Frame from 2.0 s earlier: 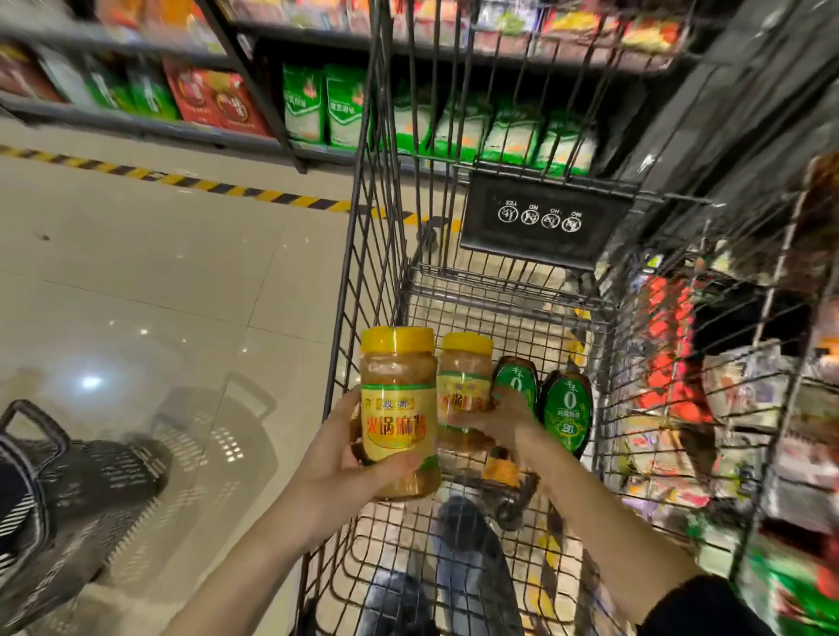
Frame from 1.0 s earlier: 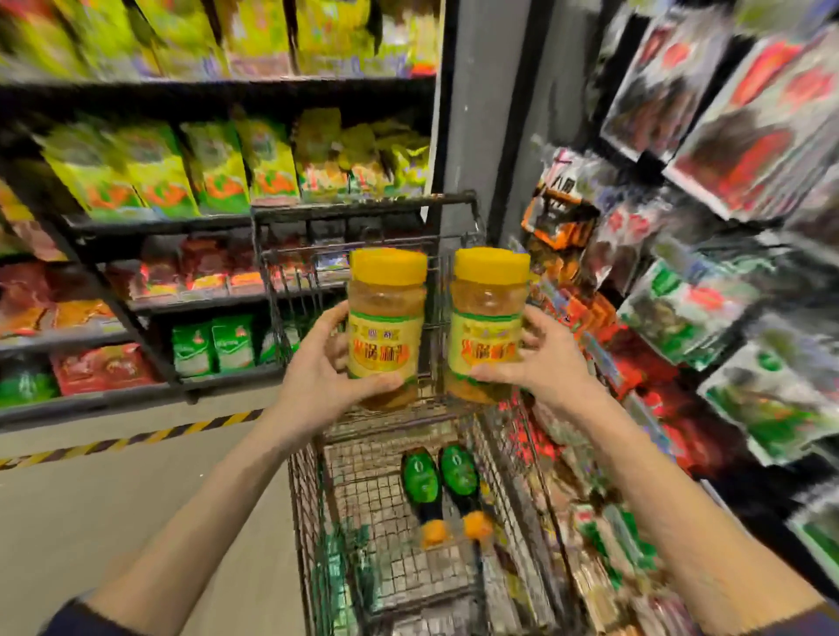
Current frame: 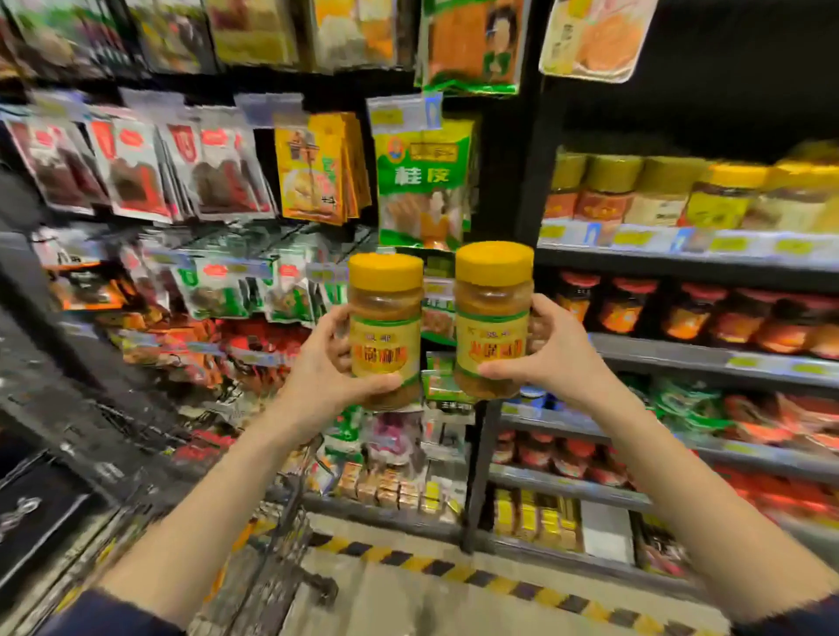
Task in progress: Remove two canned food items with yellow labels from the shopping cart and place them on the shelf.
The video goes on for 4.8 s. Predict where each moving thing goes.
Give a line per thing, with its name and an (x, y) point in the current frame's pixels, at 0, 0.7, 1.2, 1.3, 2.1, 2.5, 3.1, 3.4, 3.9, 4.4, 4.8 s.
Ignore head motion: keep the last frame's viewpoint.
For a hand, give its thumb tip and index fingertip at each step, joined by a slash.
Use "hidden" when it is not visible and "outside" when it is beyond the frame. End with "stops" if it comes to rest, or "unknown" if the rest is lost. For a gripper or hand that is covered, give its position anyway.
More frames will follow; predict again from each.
yellow-lidded sesame paste jar with yellow and green label: (385, 330) (768, 347) outside outside outside outside outside outside outside outside outside
yellow-lidded sesame paste jar with yellow and green label: (493, 320) outside outside outside outside outside outside outside outside outside outside
left hand: (396, 382)/(364, 307) (785, 399)/(741, 319) outside outside outside outside outside outside outside outside outside
right hand: (478, 370)/(497, 305) outside outside outside outside outside outside outside outside outside outside

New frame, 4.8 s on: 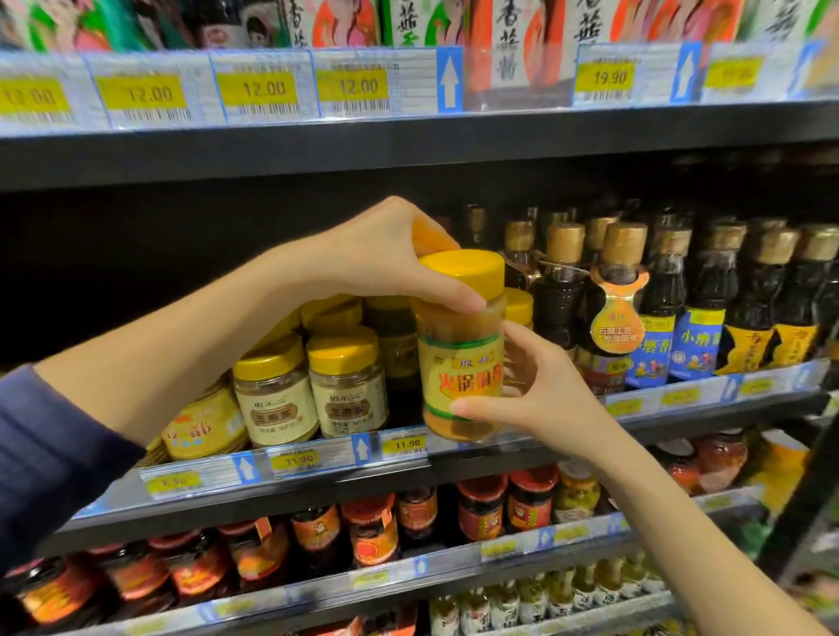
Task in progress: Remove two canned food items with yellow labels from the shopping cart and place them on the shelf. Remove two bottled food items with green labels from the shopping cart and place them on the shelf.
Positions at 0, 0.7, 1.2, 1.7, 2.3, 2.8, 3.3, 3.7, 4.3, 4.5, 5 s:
yellow-lidded sesame paste jar with yellow and green label: (461, 346) (425, 359) (422, 363) (422, 362) (429, 382) hidden hidden hidden hidden hidden hidden
left hand: (492, 296)/(477, 264) (446, 332)/(434, 285) (439, 337)/(434, 297) (432, 337)/(437, 264) outside unknown
right hand: (453, 405)/(459, 326) (480, 456)/(484, 400) (488, 461)/(491, 409) (493, 470)/(494, 413) (437, 613)/(414, 509) unknown

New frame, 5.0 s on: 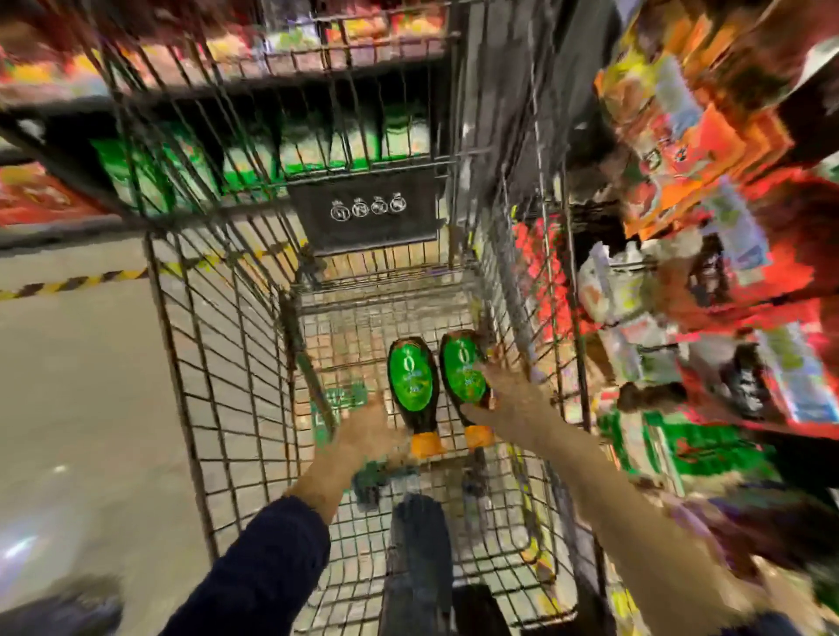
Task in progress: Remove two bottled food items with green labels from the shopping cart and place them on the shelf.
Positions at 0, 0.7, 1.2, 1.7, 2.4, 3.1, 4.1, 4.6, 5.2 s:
green-label oyster sauce bottle with orange cap: (414, 391) (411, 391) (378, 397) (361, 392) (340, 367) hidden hidden hidden hidden
green-label oyster sauce bottle with orange cap: (465, 378) (467, 380) (470, 386) (466, 388) (439, 367) outside hidden hidden hidden
left hand: (415, 425)/(376, 407) (434, 423)/(419, 408) (398, 427)/(383, 409) (388, 418)/(367, 408) (368, 404)/(337, 392) unknown
right hand: (462, 405)/(471, 363) (461, 424)/(468, 393) (461, 410)/(481, 397) (448, 412)/(475, 398) (421, 395)/(429, 375) unknown

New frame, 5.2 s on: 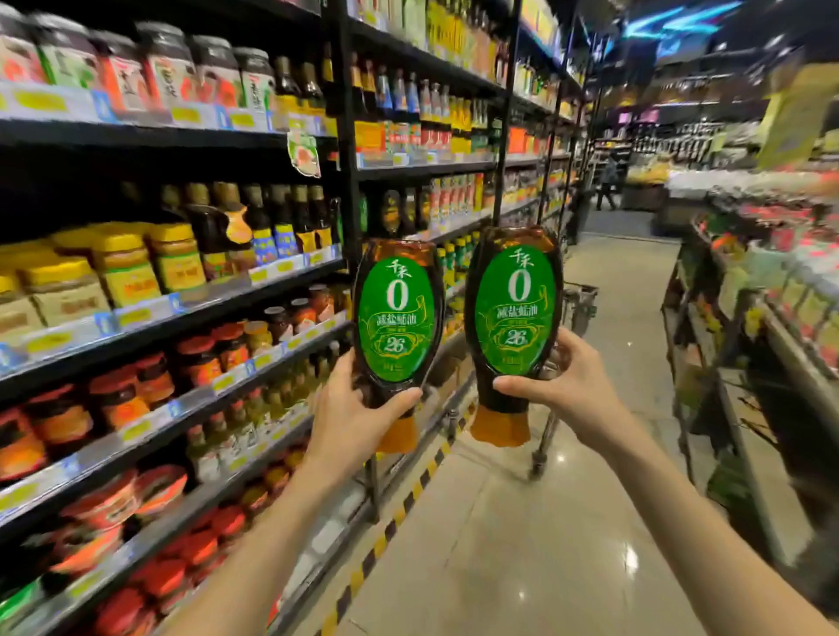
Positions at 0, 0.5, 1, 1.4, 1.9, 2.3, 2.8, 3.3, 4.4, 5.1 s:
green-label oyster sauce bottle with orange cap: (397, 337) (454, 281) (472, 263) (464, 250) (406, 240) (370, 211) (355, 219) (344, 232) stops
green-label oyster sauce bottle with orange cap: (513, 328) (520, 284) (521, 257) (503, 237) (442, 226) (412, 199) (395, 197) (389, 201) (374, 219) (368, 223)
left hand: (420, 390)/(385, 342) (464, 311)/(446, 287) (481, 285)/(463, 266) (475, 269)/(459, 256) (421, 256)/(398, 245) (385, 231)/(363, 216) (369, 233)/(352, 216) (360, 243)/(335, 235) (359, 243)/(341, 246) (360, 243)/(343, 248)
right hand: (495, 387)/(513, 337) (508, 321)/(524, 294) (513, 284)/(523, 264) (499, 260)/(499, 243) (442, 248)/(438, 234) (409, 221)/(405, 205) (391, 222)/(390, 202) (387, 226)/(387, 206) (376, 238)/(371, 221) (372, 240)/(363, 229)

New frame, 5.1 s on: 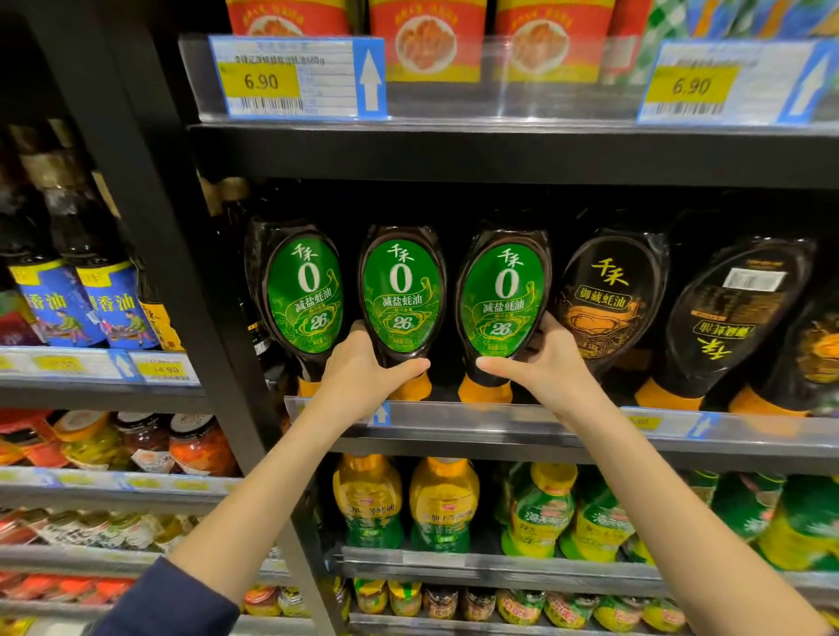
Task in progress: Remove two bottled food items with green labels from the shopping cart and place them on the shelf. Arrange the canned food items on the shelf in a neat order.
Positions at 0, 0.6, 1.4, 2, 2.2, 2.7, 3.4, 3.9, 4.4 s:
left hand: (428, 358)/(380, 347) (441, 395)/(413, 344) (513, 367)/(469, 378) (420, 367)/(367, 344) (426, 364)/(372, 361) (422, 367)/(377, 368) (395, 387)/(367, 332) (179, 584)/(203, 461) outside
right hand: (475, 365)/(500, 314) (524, 344)/(556, 266) (531, 244)/(507, 206) (395, 243)/(389, 196) (395, 237)/(391, 200) (394, 243)/(392, 205) (444, 297)/(420, 252) (341, 493)/(331, 414) outside

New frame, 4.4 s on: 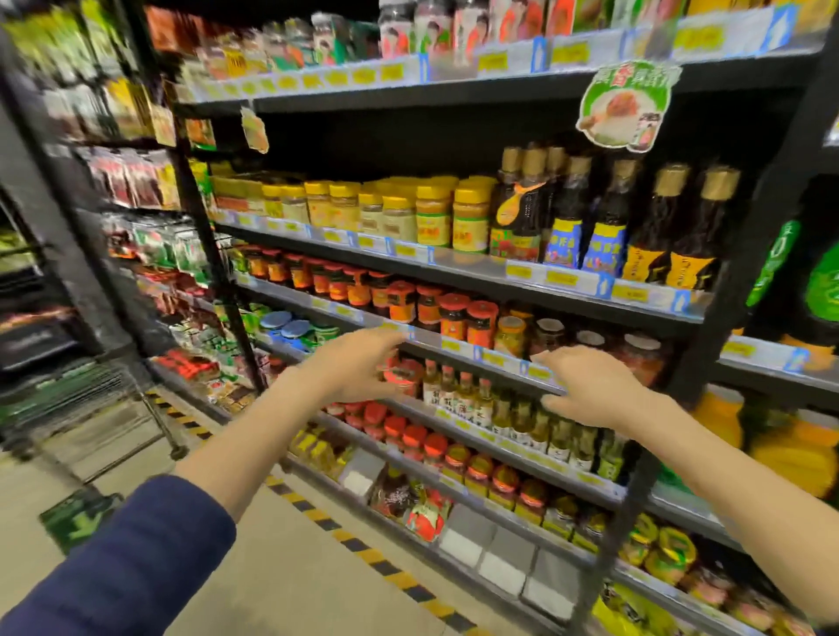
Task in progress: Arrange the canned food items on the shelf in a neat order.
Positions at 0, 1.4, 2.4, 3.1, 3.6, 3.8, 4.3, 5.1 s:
yellow-lidded sesame paste jar with yellow and green label: (471, 220) (461, 218) (461, 220) (453, 218) stops
left hand: (404, 382)/(411, 328) (431, 195)/(442, 167) (436, 196)/(448, 179) (423, 173)/(433, 166) (370, 190)/(378, 173) (368, 195)/(381, 176) (377, 204)/(390, 187) (374, 206)/(387, 188)
right hand: (536, 391)/(532, 348) (446, 197)/(465, 181) (449, 203)/(469, 182) (437, 188)/(456, 160) (374, 195)/(396, 176) (371, 201)/(402, 186) (378, 206)/(404, 185) (378, 208)/(405, 188)

